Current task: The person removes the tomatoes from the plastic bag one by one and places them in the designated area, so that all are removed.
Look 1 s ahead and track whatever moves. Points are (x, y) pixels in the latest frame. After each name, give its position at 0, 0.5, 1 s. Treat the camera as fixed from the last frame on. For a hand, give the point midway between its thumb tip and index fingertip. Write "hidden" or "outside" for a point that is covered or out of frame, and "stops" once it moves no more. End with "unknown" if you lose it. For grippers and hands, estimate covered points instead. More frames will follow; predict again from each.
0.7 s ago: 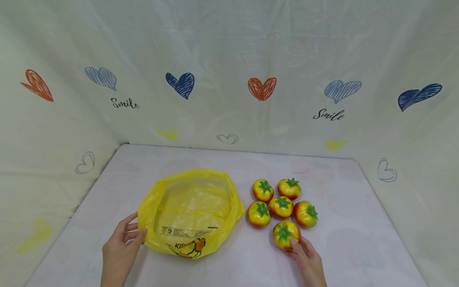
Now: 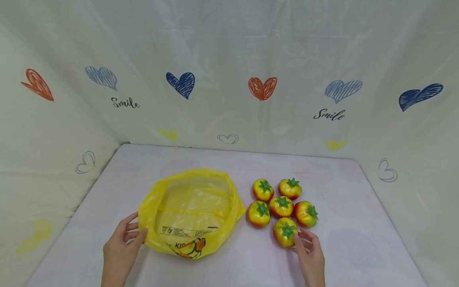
right hand: (300, 232) (285, 230) (283, 232)

